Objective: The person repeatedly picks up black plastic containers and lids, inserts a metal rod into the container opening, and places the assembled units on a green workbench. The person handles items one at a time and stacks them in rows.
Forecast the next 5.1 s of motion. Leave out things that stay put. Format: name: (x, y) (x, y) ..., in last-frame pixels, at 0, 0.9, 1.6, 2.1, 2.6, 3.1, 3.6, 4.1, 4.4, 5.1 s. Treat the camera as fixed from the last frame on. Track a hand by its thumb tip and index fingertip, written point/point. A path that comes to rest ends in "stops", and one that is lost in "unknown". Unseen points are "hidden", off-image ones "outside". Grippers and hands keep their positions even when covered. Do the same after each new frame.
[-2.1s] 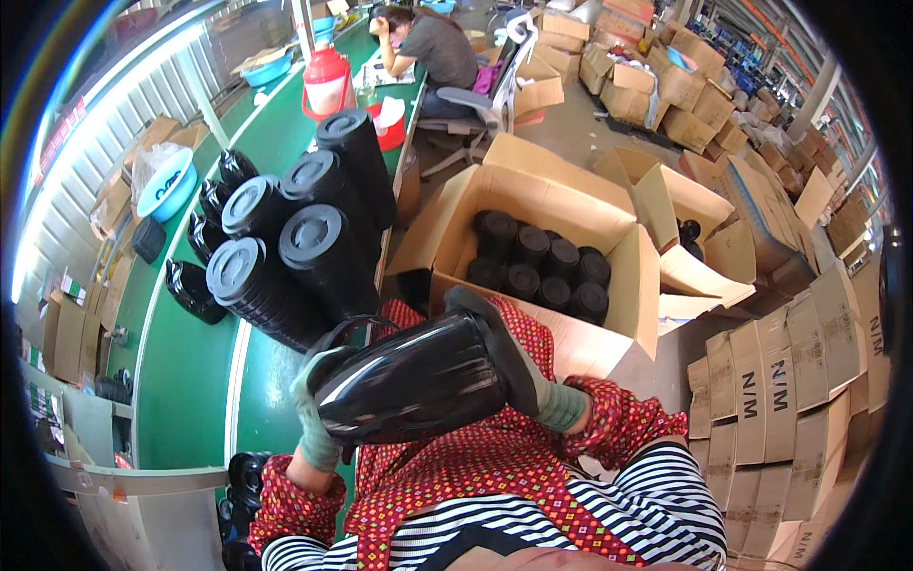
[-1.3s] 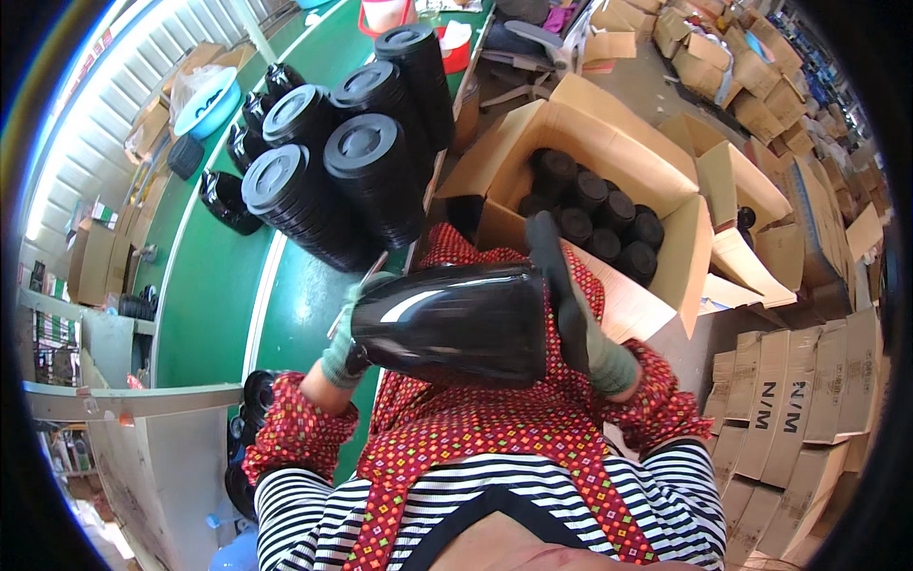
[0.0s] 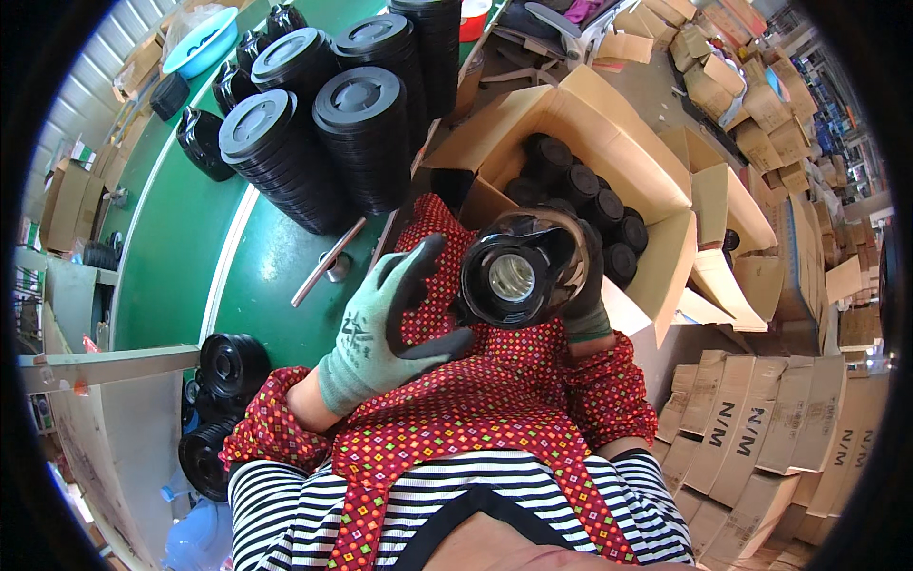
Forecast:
glossy black thermos jug: (519, 268) (497, 317) (502, 297) (493, 283) (484, 271) (521, 292) (499, 323) (493, 314) (497, 313) (470, 259)
metal T-handle socket wrench: (331, 263) (336, 263) (480, 233) (497, 241) (515, 250) (526, 242) (511, 260) (509, 238) (382, 256) (301, 289)
left hand: (465, 340)/(437, 242) (331, 297)/(310, 243) (418, 289)/(455, 218) (560, 305)/(584, 259) (595, 362)/(610, 322) (502, 221)/(513, 241) (475, 267)/(482, 236) (482, 233)/(482, 212) (354, 275)/(342, 262) (371, 355)/(336, 286)
right hand: (550, 249)/(544, 219) (507, 262)/(514, 252) (534, 264)/(520, 216) (488, 234)/(467, 220) (490, 269)/(479, 237) (525, 308)/(514, 250) (514, 303)/(536, 255) (533, 272)/(538, 207) (510, 324)/(526, 256) (553, 208)/(529, 200)

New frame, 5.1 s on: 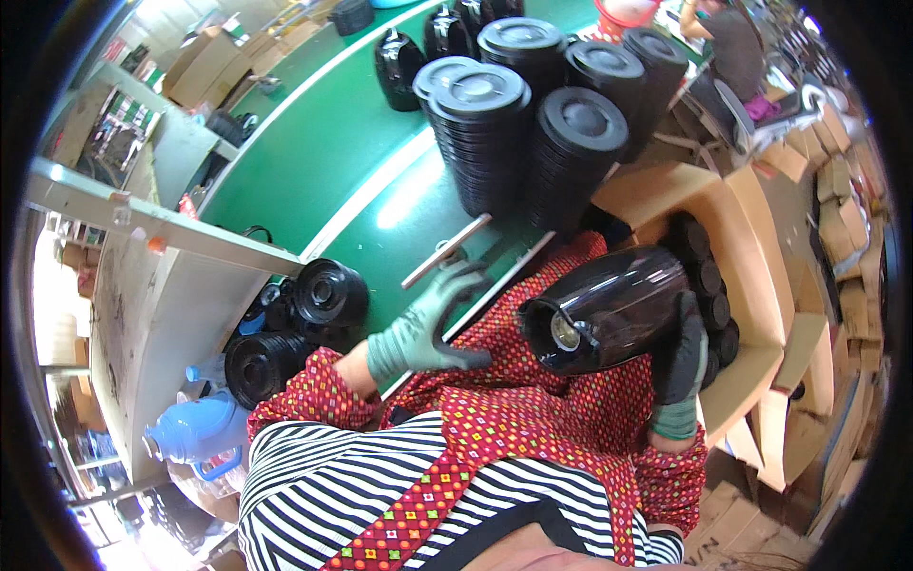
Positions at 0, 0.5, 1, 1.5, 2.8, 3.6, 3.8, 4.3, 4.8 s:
glossy black thermos jug: (605, 310) (432, 241) (356, 106) (369, 98) stops
glossy black thermos jug: hidden hidden (217, 239) (217, 239) (508, 272) (523, 364) (482, 309) (494, 281) (547, 324)
round black plastic lid: (583, 121) (583, 121) (583, 121) (583, 121) (583, 121) (583, 121) (590, 123) (604, 175) (632, 340)
left hand: (481, 351)/(481, 275) (360, 264)/(373, 251) (358, 106)/(355, 113) (279, 161)/(228, 191) (471, 373)/(472, 306) (511, 330)/(537, 324) (486, 288)/(509, 277) (476, 279)/(497, 263) (518, 317)/(538, 295)
right hand: (689, 300)/(671, 282) (539, 246)/(509, 246) (513, 316)/(514, 289) (505, 318)/(500, 292) (531, 277)/(521, 246) (560, 350)/(506, 266) (551, 163)/(571, 98) (571, 205)/(612, 122) (591, 400)/(645, 290)

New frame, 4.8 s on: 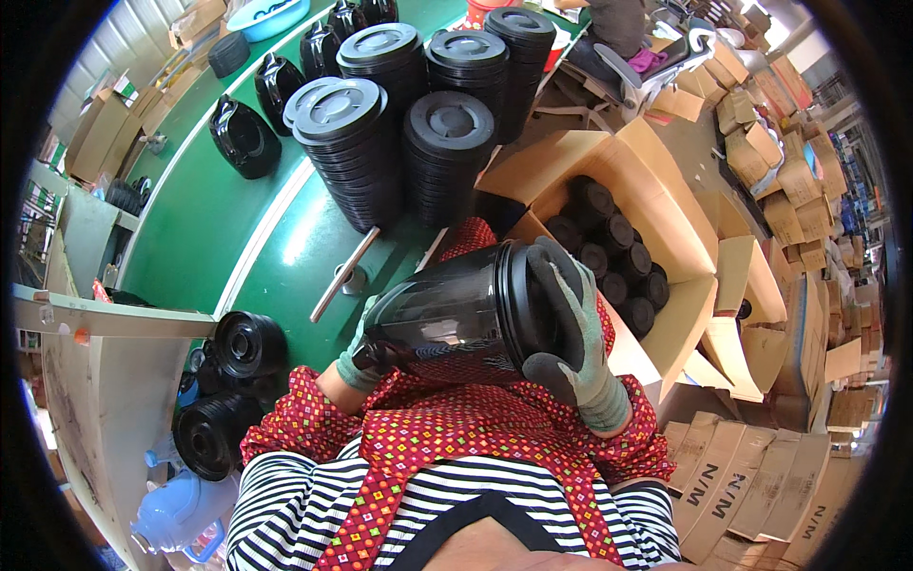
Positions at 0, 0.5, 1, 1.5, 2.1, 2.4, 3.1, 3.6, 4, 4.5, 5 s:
glossy black thermos jug: (449, 314) (469, 317) (482, 328) (486, 325) (466, 327) (467, 327) (559, 309) (546, 313) (545, 316) (514, 355) (549, 333)
metal T-handle socket wrench: (347, 274) (347, 274) (347, 274) (347, 274) (347, 274) (347, 274) (347, 274) (347, 274) (347, 274) (369, 276) (576, 242)
round black plastic lid: (534, 307) (570, 332) (570, 337) (577, 342) (549, 346) (556, 346) hidden hidden hidden (520, 306) (549, 313)
left hand: (427, 315)/(441, 289) (413, 297)/(406, 257) (422, 303)/(420, 264) (396, 282)/(421, 264) (437, 324)/(461, 307) (453, 305)/(478, 298) (512, 385)/(516, 277) (526, 376)/(536, 318) (432, 364)/(444, 308) (332, 316)/(338, 276) (468, 323)/(505, 263)
right hand: (511, 376)/(535, 255) (577, 292)/(554, 264) (582, 276)/(540, 265) (586, 332)/(575, 259) (539, 437)/(553, 328) (523, 408)/(536, 331) (567, 303)/(563, 276) (607, 299)/(570, 275) (601, 274)/(589, 267) (529, 324)/(530, 288) (577, 314)/(572, 271)

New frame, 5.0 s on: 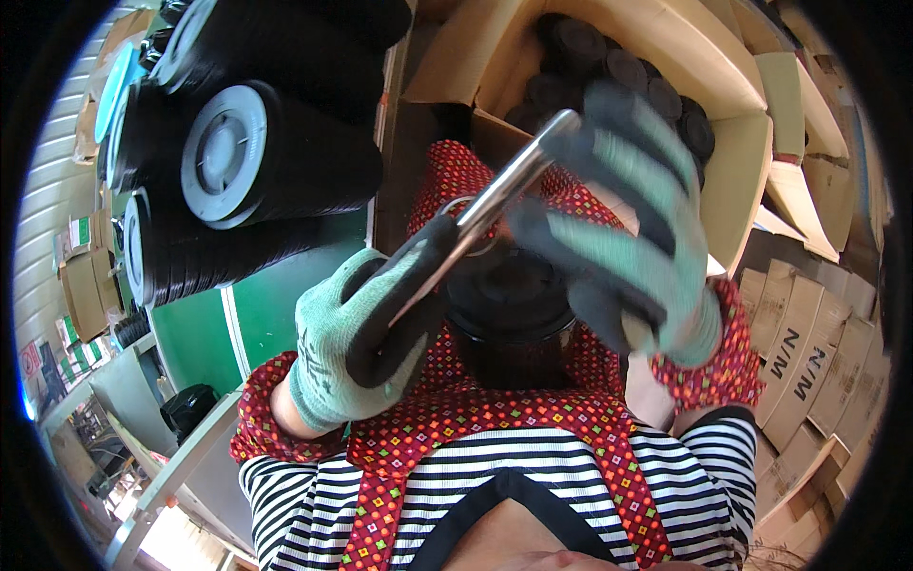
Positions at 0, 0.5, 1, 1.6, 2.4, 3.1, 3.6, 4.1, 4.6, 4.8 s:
glossy black thermos jug: (511, 321) (532, 328) (551, 335) (524, 338) (549, 328) (520, 294) (497, 267) (552, 300) (522, 307) (527, 266)
metal T-handle socket wrench: (482, 214) (504, 226) (527, 238) (532, 241) (560, 219) (537, 235) (539, 238) (512, 241) (329, 264) (343, 247)
round black plastic lid: (508, 290) (530, 306) (551, 321) (523, 314) (569, 294) (529, 275) (496, 260) (565, 263) (528, 234) hidden
left hand: (421, 314)/(430, 236) (558, 383)/(609, 295) (452, 430)/(475, 391) (474, 259)/(478, 204) (518, 291)/(540, 247) (654, 312)/(647, 277) (586, 421)/(620, 387) (486, 254)/(518, 184) (360, 254)/(342, 219) (388, 258)/(351, 211)
right hand: (557, 271)/(529, 216) (498, 221)/(478, 183) (521, 257)/(517, 219) (537, 290)/(550, 216) (519, 142)/(478, 151) (475, 259)/(440, 230) (511, 239)/(489, 217) (567, 153)/(531, 140) (551, 280)/(555, 204) (597, 224)/(597, 166)

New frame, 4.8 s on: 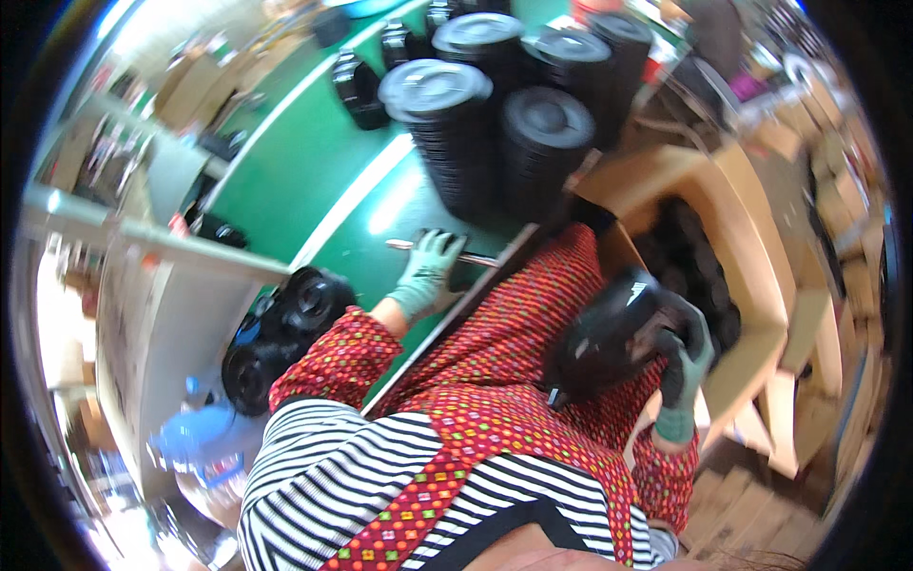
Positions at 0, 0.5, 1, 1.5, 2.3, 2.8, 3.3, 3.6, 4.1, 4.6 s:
glossy black thermos jug: (606, 337) (456, 250) (327, 125) (341, 119) stops
glossy black thermos jug: (217, 228) (217, 228) (217, 228) (217, 228) (250, 180) (384, 282) (512, 377) (477, 338) (431, 274) (512, 305)
round black plastic lid: (548, 118) (548, 118) (548, 118) (548, 118) (548, 118) (548, 118) (548, 118) (548, 118) (556, 119) (584, 303)
left hand: (461, 291)/(466, 235) (405, 306)/(407, 271) (336, 133)/(329, 143) (240, 178)/(202, 210) (271, 180)/(251, 181) (407, 329)/(404, 300) (492, 348)/(523, 337) (497, 336)/(515, 300) (440, 286)/(450, 261) (503, 316)/(527, 300)
right hand: (656, 335)/(668, 301) (556, 253)/(521, 250) (526, 292)/(523, 270) (517, 300)/(511, 278) (485, 289)/(483, 256) (454, 231)/(441, 237) (589, 387)/(524, 292) (506, 323)/(472, 252) (534, 141)/(570, 91) (554, 369)/(603, 255)

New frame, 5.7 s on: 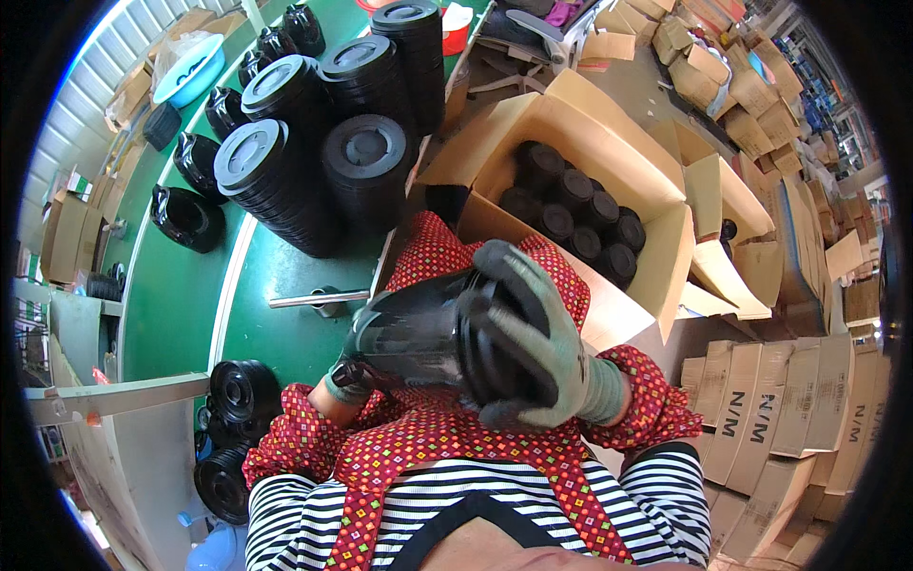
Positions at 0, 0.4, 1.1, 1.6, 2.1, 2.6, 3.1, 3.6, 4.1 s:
glossy black thermos jug: (435, 337) (418, 319) (443, 320) (438, 319) (446, 294) (511, 287) (531, 288) (490, 344) (496, 310)
metal T-handle socket wrench: (324, 300) (324, 300) (324, 300) (324, 300) (324, 300) (324, 300) (324, 300) (323, 299) (468, 239)
round black plastic lid: (499, 340) (520, 309) (549, 319) (524, 323) (533, 294) (518, 293) (504, 293) (491, 293) (493, 289)
left hand: (418, 339)/(413, 296) (380, 337)/(365, 288) (376, 341)/(365, 272) (433, 334)/(439, 283) (365, 259)/(384, 251) (494, 364)/(494, 282) (460, 372)/(469, 323) (301, 329)/(310, 289) (397, 304)/(435, 243)
right hand: (484, 399)/(486, 276) (539, 303)/(508, 242) (538, 334)/(517, 242) (501, 407)/(498, 301) (537, 264)/(515, 241) (528, 275)/(501, 239) (576, 239)/(559, 232) (493, 304)/(488, 272) (531, 296)/(514, 267)

